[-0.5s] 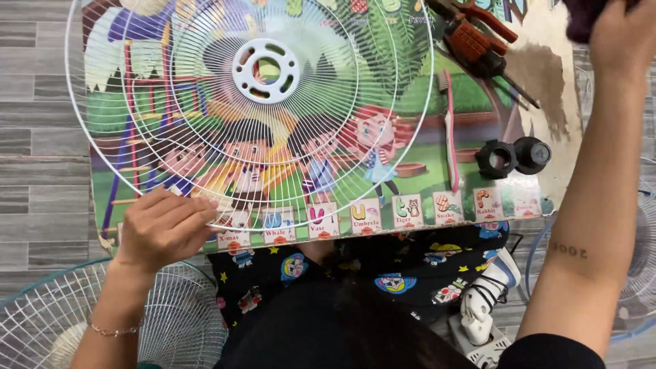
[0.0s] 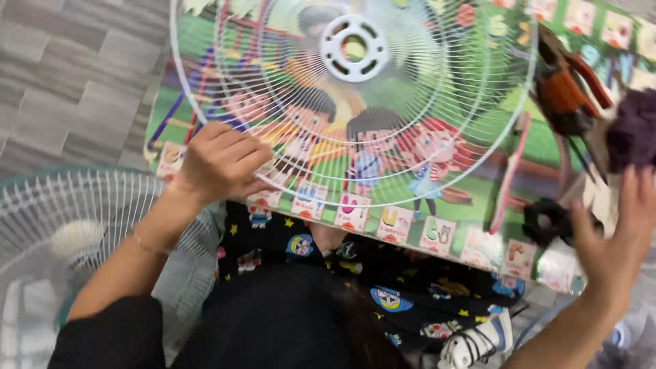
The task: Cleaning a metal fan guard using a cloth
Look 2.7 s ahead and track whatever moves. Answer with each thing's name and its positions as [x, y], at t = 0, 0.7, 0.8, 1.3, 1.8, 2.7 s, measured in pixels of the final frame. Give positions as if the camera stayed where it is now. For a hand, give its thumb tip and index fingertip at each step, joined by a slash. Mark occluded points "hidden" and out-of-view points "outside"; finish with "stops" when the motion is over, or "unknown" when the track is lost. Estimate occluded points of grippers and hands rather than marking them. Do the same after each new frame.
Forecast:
white wire fan guard: [354, 48] [358, 29] [357, 31] [351, 31] [380, 86] [506, 93]
left hand: [285, 175]/[268, 155] [360, 166]/[353, 164] [360, 167]/[353, 164] [371, 164]/[349, 161] [403, 283]/[403, 249] [394, 283]/[404, 283]
right hand: [582, 207]/[630, 175] [479, 227]/[506, 199] [479, 227]/[508, 198] [481, 235]/[510, 211] [443, 257]/[504, 228] [582, 273]/[653, 250]

